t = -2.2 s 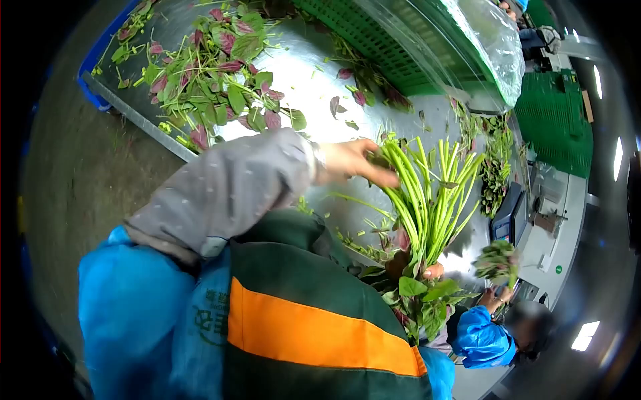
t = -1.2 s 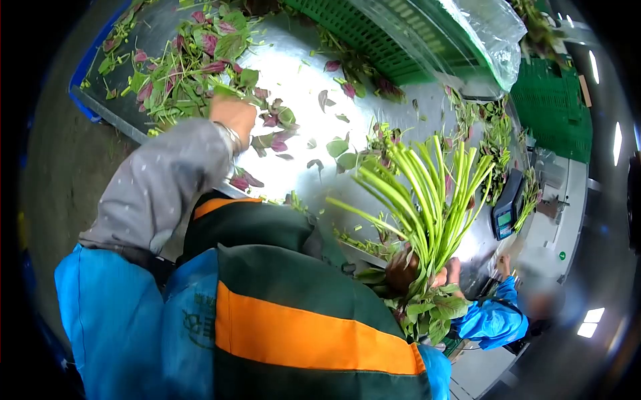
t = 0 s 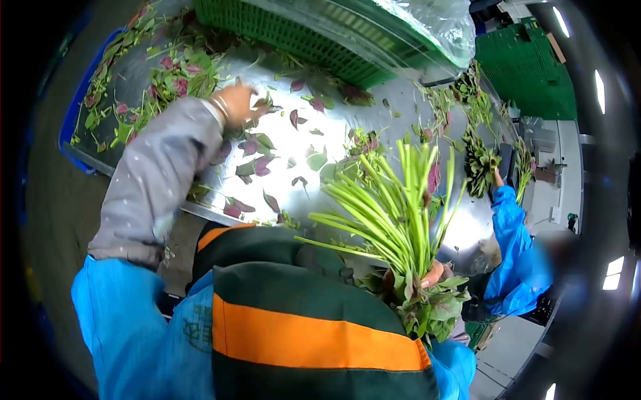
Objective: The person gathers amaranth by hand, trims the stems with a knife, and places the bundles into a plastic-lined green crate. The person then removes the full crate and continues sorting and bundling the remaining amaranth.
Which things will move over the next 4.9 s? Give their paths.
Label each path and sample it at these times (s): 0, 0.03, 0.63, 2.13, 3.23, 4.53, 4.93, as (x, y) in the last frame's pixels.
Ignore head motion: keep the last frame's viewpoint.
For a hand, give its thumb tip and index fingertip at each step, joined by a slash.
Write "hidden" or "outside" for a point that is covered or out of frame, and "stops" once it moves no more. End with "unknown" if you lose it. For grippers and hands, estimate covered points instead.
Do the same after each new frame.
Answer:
bunch of amaranth: (411, 250) (410, 250) (392, 254) (379, 263) (378, 266) (443, 202) (448, 204)
left hand: (270, 113)/(280, 95) (266, 117)/(275, 93) (364, 194)/(358, 189) (352, 218)/(359, 202) (409, 166)/(383, 144) (352, 251)/(358, 246) (341, 220)/(375, 190)
right hand: (415, 288)/(383, 267) (414, 287)/(383, 266) (398, 289)/(368, 260) (383, 291)/(355, 255) (381, 293)/(371, 274) (447, 213)/(430, 197) (448, 219)/(430, 205)

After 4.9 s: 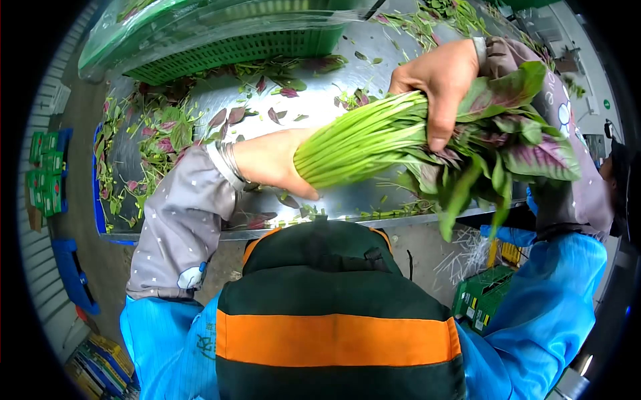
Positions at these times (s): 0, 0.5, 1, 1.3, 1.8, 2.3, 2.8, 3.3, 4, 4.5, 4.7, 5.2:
bunch of amaranth: (436, 135) (371, 126) (338, 138) (333, 129) (339, 121) (328, 137) (332, 117) (351, 144) (523, 148) (494, 153) stops
plastic-lined green crate: (230, 32) (230, 32) (230, 32) (230, 32) (230, 32) (230, 32) (230, 32) (230, 32) (230, 32) (230, 32) (230, 32) outside
left hand: (318, 202)/(350, 154) (346, 192)/(355, 187) (341, 206)/(343, 196) (287, 176)/(294, 176) (337, 179)/(343, 177) (347, 208)/(353, 194) (336, 230)/(345, 206) (331, 240)/(343, 225) (392, 211)/(392, 202) (379, 204)/(375, 193) (322, 126)/(313, 98) outside
right hand: (437, 155)/(413, 145) (392, 70)/(383, 50) (346, 183)/(336, 185) (399, 169)/(392, 174) (352, 163)/(345, 170) (343, 171)/(327, 181) (321, 231)/(306, 195) (325, 228)/(323, 204) (510, 187)/(507, 188) (502, 174)/(506, 169) (509, 143)/(516, 134) unknown

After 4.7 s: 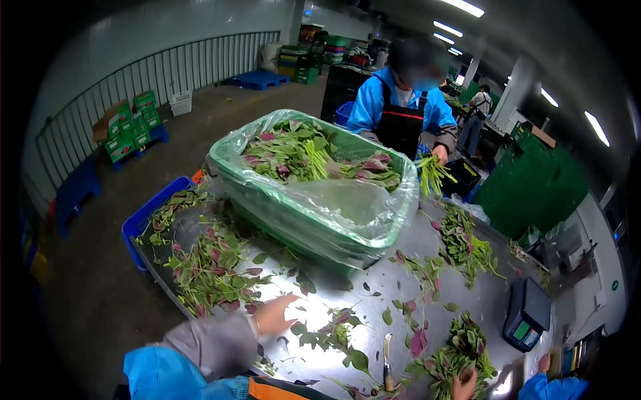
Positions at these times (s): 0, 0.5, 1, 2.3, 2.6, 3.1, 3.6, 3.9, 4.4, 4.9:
bunch of amaranth: hidden (317, 153) (342, 170) (343, 158) (358, 130) (298, 247) (354, 355) (325, 352) (314, 331) (318, 327)
plastic-lined green crate: (312, 185) (314, 186) (305, 193) (301, 203) (322, 197) (320, 190) stops
left hand: (300, 320)/(304, 304) (296, 207)/(300, 205) (296, 205)/(297, 200) (298, 203)/(290, 199) (297, 205)/(287, 202) (294, 268)/(313, 243) (286, 320)/(284, 359) (313, 344)/(327, 371) (317, 370)/(318, 371) (308, 364)/(314, 361)
right hand: (456, 375)/(468, 367) (339, 170)/(344, 156) (321, 180)/(325, 175) (343, 153)/(344, 143) (362, 121)/(367, 107) (339, 261)/(383, 204) (337, 337)/(351, 329) (308, 350)/(319, 340) (317, 376)/(324, 368) (293, 373)/(300, 366)

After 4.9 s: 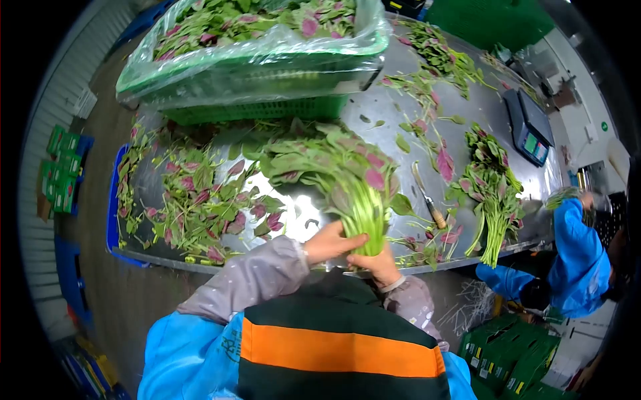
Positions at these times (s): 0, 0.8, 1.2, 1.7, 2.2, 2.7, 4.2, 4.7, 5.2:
bunch of amaranth: (346, 185) (352, 190) (379, 188) (365, 275) (303, 180) (298, 185) (318, 151) (316, 208) (364, 159)
wooden-handled knife: (429, 203) (429, 203) (429, 203) (429, 203) (424, 194) (414, 206) (420, 185) (383, 189) (373, 184)
left hand: (361, 237)/(364, 230) (340, 238)/(338, 240) (348, 252)/(346, 245) (346, 281)/(355, 261) (332, 195)/(338, 181) (341, 193)/(346, 183) (314, 118)/(320, 86) (348, 157)/(357, 131) (390, 124)/(396, 88)
right hand: (350, 258)/(352, 245) (350, 254)/(347, 243) (361, 257)/(361, 253) (375, 292)/(365, 286) (425, 217)/(433, 201) (410, 210)/(415, 203) (406, 207)/(410, 200) (383, 194)/(390, 182) (334, 196)/(357, 116)

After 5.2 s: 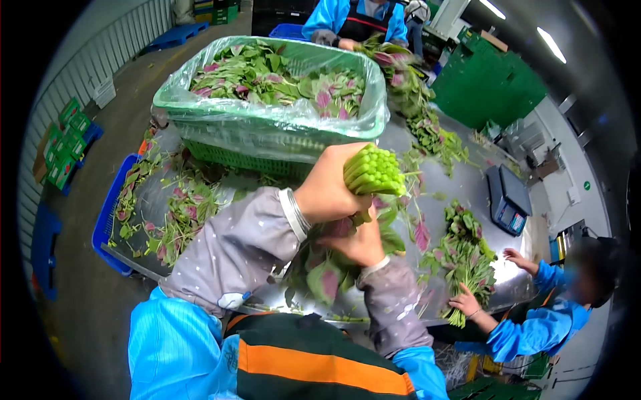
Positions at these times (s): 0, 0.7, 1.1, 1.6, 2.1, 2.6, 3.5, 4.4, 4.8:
bunch of amaranth: (351, 220) (360, 264) (361, 260) (378, 291) (366, 303) (369, 304) (375, 305) (370, 313) (368, 315)
wooden-handled knife: (374, 248) (388, 246) stops
left hand: (371, 197)/(379, 173) (289, 184)/(272, 149) (306, 245)/(300, 230) (284, 221)/(285, 216) (312, 247)/(304, 241) (299, 227)/(299, 233) (284, 237)/(286, 237) (345, 198)/(350, 189) (365, 282)/(368, 268)
right hand: (323, 246)/(350, 188) (353, 267)/(355, 248) (363, 273)/(359, 245) (392, 309)/(375, 295) (382, 321)/(358, 313) (387, 323)/(361, 311) (389, 329)/(358, 318) (385, 340)/(352, 324) (379, 338)/(341, 321)

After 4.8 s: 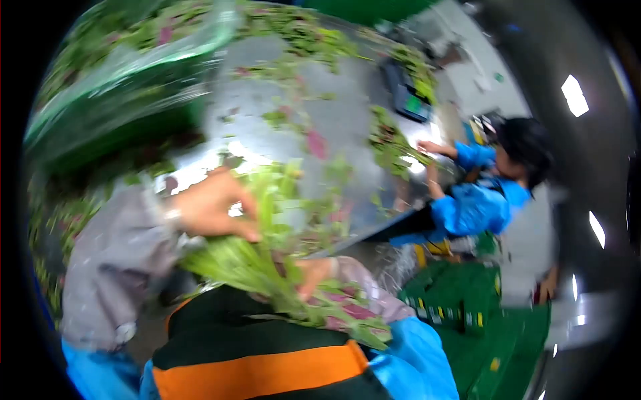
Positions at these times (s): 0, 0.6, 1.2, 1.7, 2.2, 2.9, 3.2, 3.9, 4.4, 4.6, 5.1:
bunch of amaranth: (280, 275) (273, 271) (284, 278) (283, 276) (284, 276) (284, 293) (272, 296) (286, 283) (282, 281) (283, 279) (288, 279)
left hand: (253, 245)/(251, 222) (203, 181)/(216, 145) (247, 212)/(244, 194) (232, 214)/(217, 196) (249, 222)/(251, 203) (247, 267)/(238, 236) (166, 211)/(170, 203) (240, 275)/(233, 249) (163, 195)/(157, 188) (209, 233)/(196, 219) (208, 255)/(208, 249)
right hand: (305, 301)/(255, 292) (302, 298)/(254, 287) (302, 299)/(262, 287) (300, 296)/(260, 285) (298, 295)/(259, 281) (283, 309)/(267, 291) (284, 313)/(260, 298) (295, 303)/(263, 277) (299, 300)/(264, 276) (302, 295)/(263, 278) (307, 293)/(269, 280)

